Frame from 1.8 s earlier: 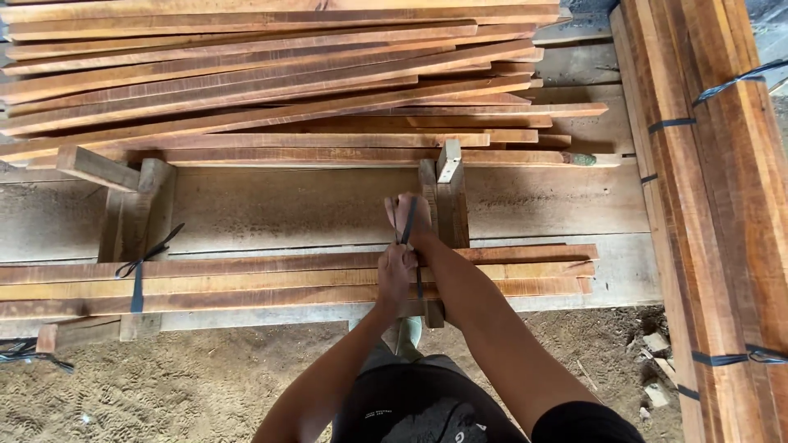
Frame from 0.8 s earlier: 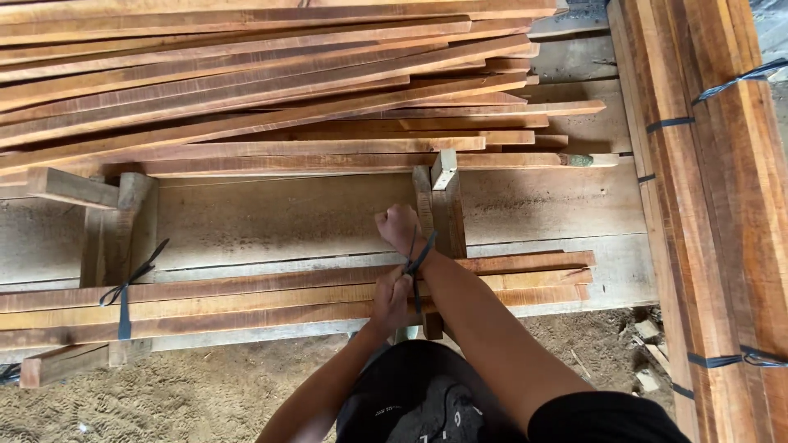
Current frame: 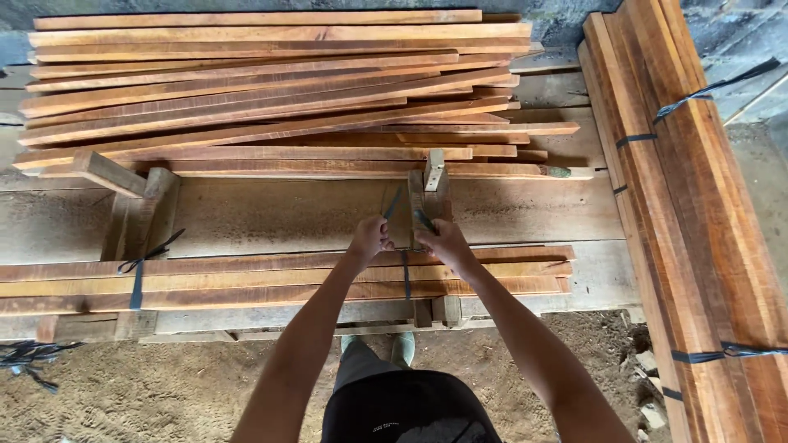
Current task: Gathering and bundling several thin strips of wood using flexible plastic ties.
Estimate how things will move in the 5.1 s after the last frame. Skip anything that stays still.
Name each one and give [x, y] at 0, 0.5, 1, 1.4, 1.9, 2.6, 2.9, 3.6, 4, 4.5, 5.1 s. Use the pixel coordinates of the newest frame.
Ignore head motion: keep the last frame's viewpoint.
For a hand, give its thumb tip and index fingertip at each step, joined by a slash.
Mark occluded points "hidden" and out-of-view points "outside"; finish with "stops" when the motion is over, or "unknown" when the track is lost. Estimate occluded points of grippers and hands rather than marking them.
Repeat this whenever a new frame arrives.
left hand: [386, 222]/[381, 230] [380, 215]/[385, 225] [396, 238]/[393, 246] [396, 238]/[396, 249] [400, 228]/[402, 243] [408, 246]/[401, 238] [412, 244]/[400, 240] [408, 244]/[400, 242] [406, 246]/[397, 236] [404, 248]/[395, 241] [395, 245]/[387, 248]
right hand: [418, 234]/[421, 240] [416, 262]/[401, 254] [413, 262]/[397, 255] [414, 262]/[400, 253] [415, 262]/[399, 254] [415, 222]/[400, 204] [393, 216]/[383, 196] [411, 250]/[401, 238] [409, 252]/[404, 241] [410, 249]/[404, 240] [403, 245]/[400, 245]

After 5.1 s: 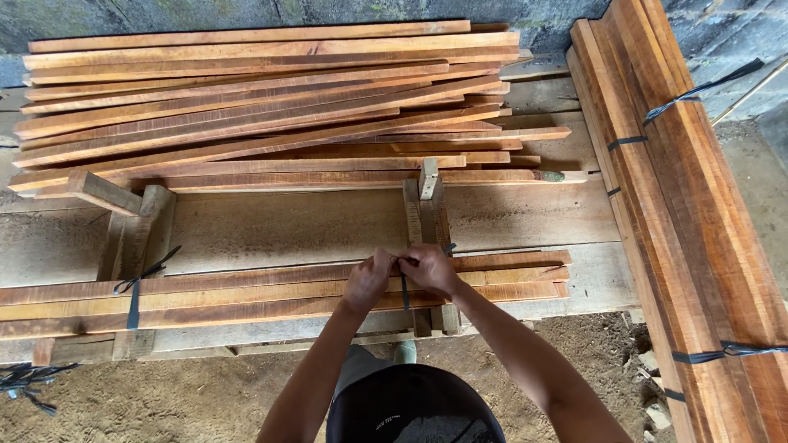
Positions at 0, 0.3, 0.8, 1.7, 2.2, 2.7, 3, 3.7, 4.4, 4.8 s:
left hand: [391, 260]/[383, 264] [390, 259]/[386, 259] [403, 269]/[392, 261] [402, 264]/[390, 267] [398, 267]/[388, 267] [401, 264]/[387, 266] [404, 266]/[387, 264] [401, 274]/[389, 270] [389, 269]/[393, 270] [387, 270]/[392, 274]
right hand: [399, 260]/[395, 260] [400, 261]/[401, 262] [399, 257]/[400, 257] [398, 256]/[400, 261] [396, 255]/[402, 262] [396, 256]/[399, 259] [397, 255]/[398, 250] [411, 245]/[411, 240] [400, 230]/[398, 229] [395, 225]/[398, 228]

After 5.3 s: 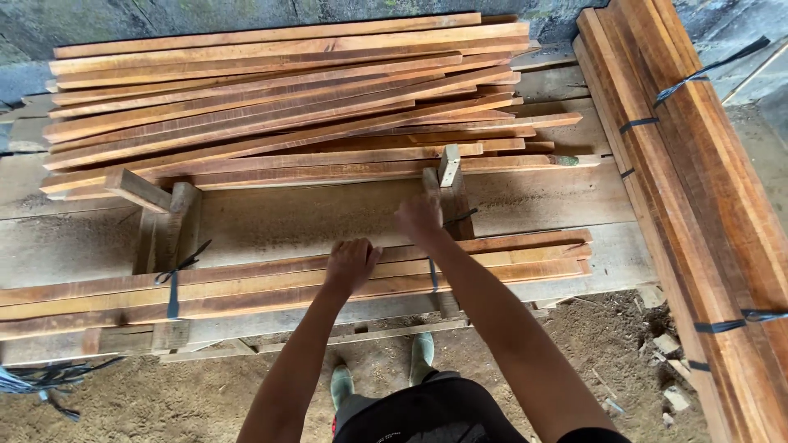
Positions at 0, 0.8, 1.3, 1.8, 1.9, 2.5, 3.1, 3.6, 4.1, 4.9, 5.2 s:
tied bundle of wooden strips: [289, 287] [289, 286] [283, 289] [293, 258] [291, 247] [287, 246] [297, 242] [298, 243] [302, 240] [278, 248] [284, 249]
black plastic tie: [432, 256] [427, 251] [427, 251] [423, 245] [422, 244] [417, 237] [429, 226] [428, 228] [430, 226] [430, 225] [430, 236]
left hand: [375, 250]/[369, 250] [260, 290]/[249, 261] [236, 312]/[219, 274] [235, 255]/[229, 240] [228, 241]/[218, 228] [289, 257]/[275, 223] [229, 271]/[216, 231] [228, 269]/[217, 232] [235, 268]/[219, 229] [364, 257]/[344, 222] [360, 260]/[343, 223]
right hand: [398, 217]/[406, 217] [387, 273]/[398, 246] [383, 302]/[394, 252] [382, 253]/[396, 232] [389, 234]/[398, 216] [285, 270]/[290, 222] [385, 257]/[389, 217] [387, 254]/[389, 216] [385, 253]/[386, 215] [385, 253]/[380, 213] [440, 254]/[430, 210]

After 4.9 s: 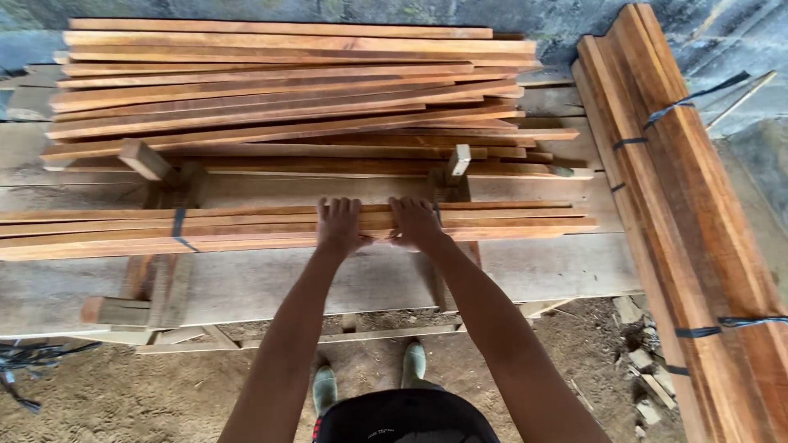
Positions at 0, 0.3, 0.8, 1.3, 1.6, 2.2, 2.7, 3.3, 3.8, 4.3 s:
tied bundle of wooden strips: [289, 226] [297, 226] [296, 223] [297, 229] [298, 226] [295, 225] [298, 226] [311, 225] stops
left hand: [371, 245]/[355, 209] [368, 245]/[355, 208] [370, 244]/[355, 205] [370, 246]/[358, 206] [372, 246]/[358, 207] [371, 248]/[357, 208] [369, 247]/[356, 208] [367, 246]/[363, 205] [276, 248]/[271, 206] [252, 247]/[242, 210]
right hand: [392, 240]/[391, 201] [446, 243]/[439, 201] [525, 239]/[521, 198] [541, 242]/[536, 214] [541, 242]/[537, 214] [486, 246]/[494, 206] [461, 242]/[472, 206] [398, 253]/[399, 203] [373, 246]/[380, 205] [377, 247]/[389, 210]

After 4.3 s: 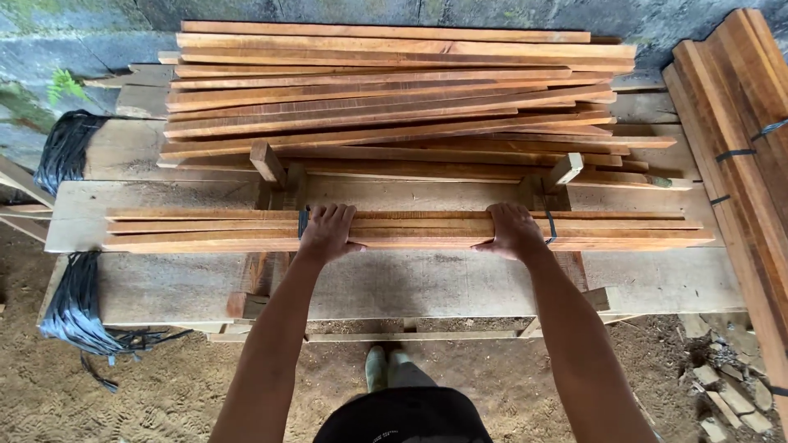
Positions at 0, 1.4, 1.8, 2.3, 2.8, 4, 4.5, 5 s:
tied bundle of wooden strips: [412, 230] [391, 229] [385, 233] [375, 232] [372, 235] [371, 236] [393, 233] [406, 231]
black plastic tie: [552, 226] [525, 228] [492, 233] [468, 230] [461, 236] [464, 238] [506, 235] [532, 230]
left hand: [357, 249]/[350, 213] [299, 252]/[297, 209] [206, 253]/[193, 206] [202, 254]/[171, 216] [175, 253]/[149, 214] [191, 257]/[174, 211] [288, 253]/[288, 212] [290, 255]/[289, 211]
right hand: [479, 252]/[490, 215] [371, 250]/[382, 212] [293, 251]/[310, 210] [295, 250]/[306, 213] [292, 251]/[304, 214] [287, 252]/[306, 215] [287, 256]/[307, 216] [335, 253]/[334, 209]

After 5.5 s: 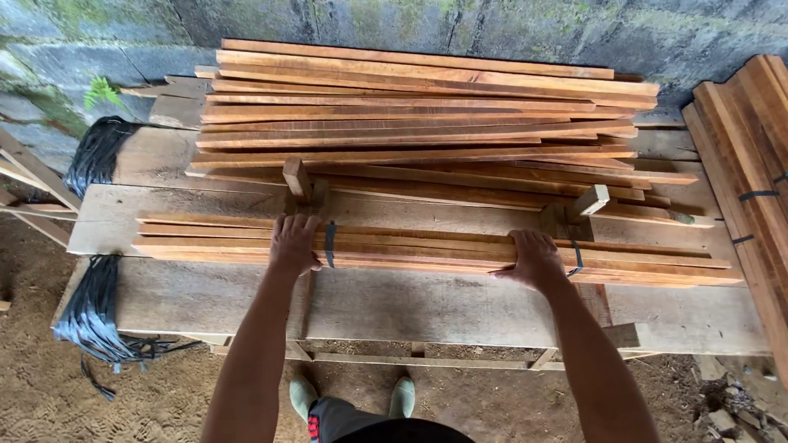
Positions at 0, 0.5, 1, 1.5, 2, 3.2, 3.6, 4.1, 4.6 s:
black plastic tie: [577, 257] [579, 255] [580, 258] [580, 263] [583, 267] [567, 258] [568, 254] [568, 254] [628, 296]
left hand: [317, 267]/[316, 221] [379, 272]/[367, 225] [385, 266]/[370, 228] [384, 272]/[372, 235] [385, 278]/[374, 237] [354, 268]/[379, 230] [357, 269]/[371, 225] [350, 251]/[375, 227] [339, 269]/[371, 229]
right hand: [497, 274]/[512, 234] [496, 273]/[510, 233] [497, 274]/[511, 237] [498, 281]/[509, 243] [500, 289]/[504, 246] [510, 279]/[501, 231] [524, 275]/[522, 231] [528, 276]/[524, 234] [536, 287]/[523, 241]

